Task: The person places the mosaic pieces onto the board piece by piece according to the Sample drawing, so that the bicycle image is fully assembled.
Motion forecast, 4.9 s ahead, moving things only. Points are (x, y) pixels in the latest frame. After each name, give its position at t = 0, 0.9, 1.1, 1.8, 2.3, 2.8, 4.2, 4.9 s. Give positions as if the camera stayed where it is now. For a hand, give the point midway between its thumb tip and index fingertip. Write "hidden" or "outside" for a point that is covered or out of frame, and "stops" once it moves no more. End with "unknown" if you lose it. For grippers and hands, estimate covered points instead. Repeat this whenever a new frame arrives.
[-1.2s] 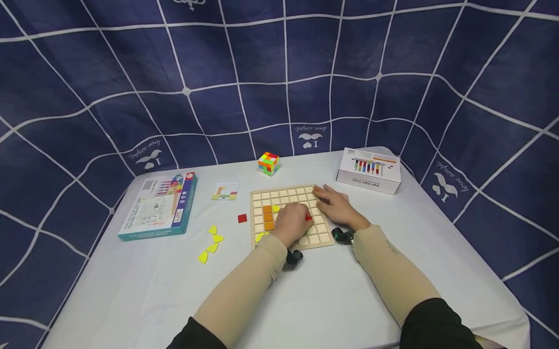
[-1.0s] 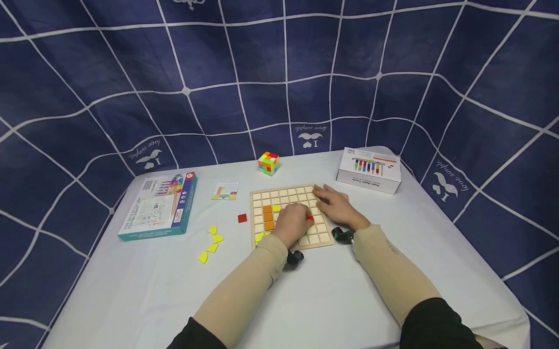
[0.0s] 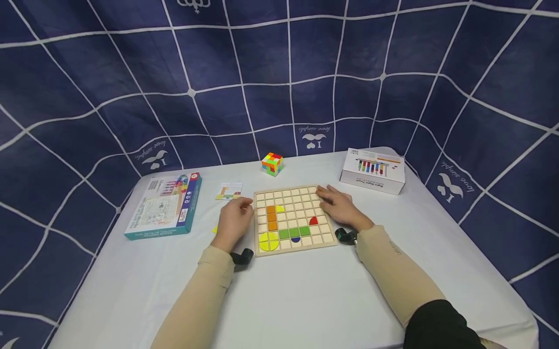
red square mosaic piece: (245, 218) (245, 217) (246, 217) (246, 217) (246, 213) (296, 219) (321, 217) (321, 220)
left hand: (249, 206) (242, 219) (242, 219) (241, 221) (244, 217) (294, 223) (323, 219) (227, 228)

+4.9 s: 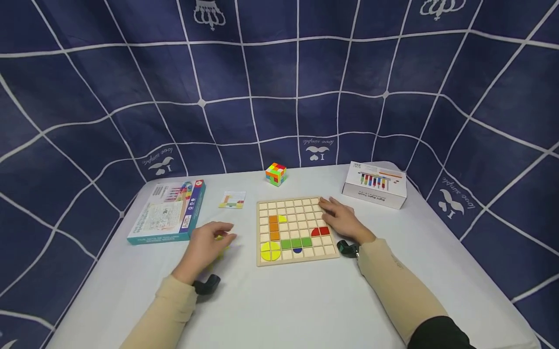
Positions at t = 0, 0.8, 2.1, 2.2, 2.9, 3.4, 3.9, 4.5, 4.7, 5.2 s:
yellow quarter-circle mosaic piece: (210, 259) (211, 254) (205, 253) (205, 253) (206, 250) (209, 249) (210, 247) (209, 244) (223, 242) (272, 250)
left hand: (230, 234) (207, 260) (205, 258) (204, 257) (204, 256) (203, 255) (205, 253) (205, 249) (219, 248) (271, 256)

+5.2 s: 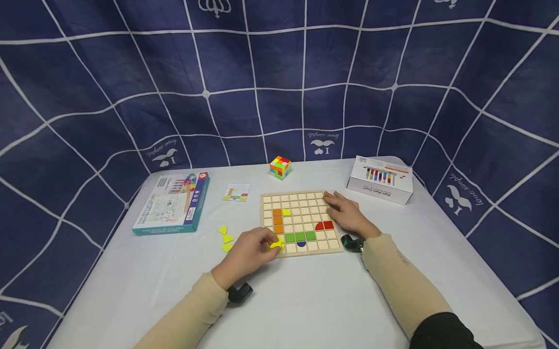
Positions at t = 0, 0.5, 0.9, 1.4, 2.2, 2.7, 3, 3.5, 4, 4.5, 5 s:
yellow quarter-circle mosaic piece: (276, 244) (304, 235) (317, 232) (321, 234) stops
left hand: (275, 251) (305, 242) (318, 237) (321, 239) (319, 234) (234, 229) (207, 228) (218, 231) (217, 233) (215, 235) (218, 231)

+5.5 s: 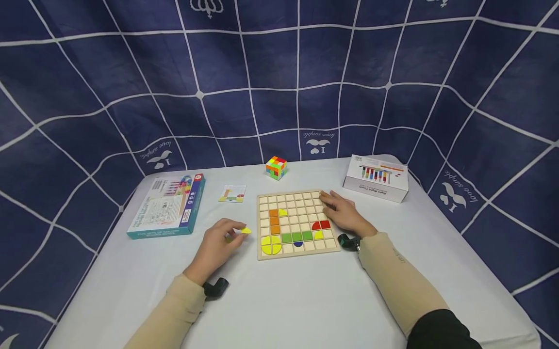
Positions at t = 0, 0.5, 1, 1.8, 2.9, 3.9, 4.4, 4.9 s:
yellow quarter-circle mosaic piece: (245, 231) (296, 229) (323, 228) (330, 233) stops
left hand: (242, 235) (292, 233) (322, 231) (327, 237) (243, 227) (212, 245) stops

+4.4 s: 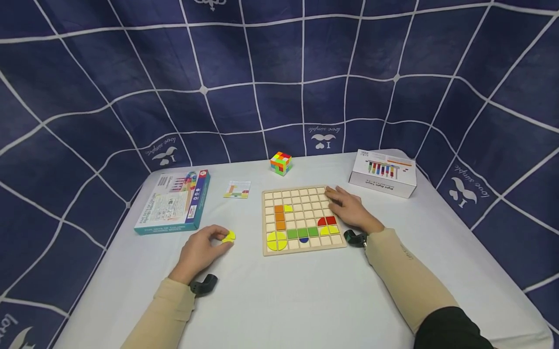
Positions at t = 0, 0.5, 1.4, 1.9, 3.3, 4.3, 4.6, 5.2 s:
yellow quarter-circle mosaic piece: (227, 239) (228, 238) (233, 244) (232, 243) (284, 243) (328, 240) stops
left hand: (224, 243) (222, 241) (228, 249) (230, 248) (285, 249) (327, 243) (327, 245) (282, 227)

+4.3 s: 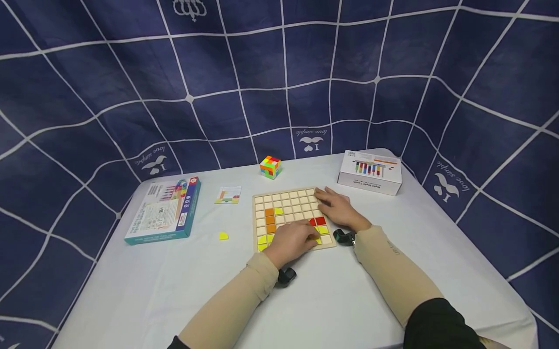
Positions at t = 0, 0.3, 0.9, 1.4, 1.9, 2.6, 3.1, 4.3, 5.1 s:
yellow quarter-circle mosaic piece: (224, 236) (224, 236) (224, 236) (224, 236) (223, 236) (224, 235) (224, 236) (269, 249) (324, 238)
left hand: (316, 243) (316, 245) (271, 230) (213, 238) (217, 241) (217, 240) (218, 241) (263, 254) (321, 241)

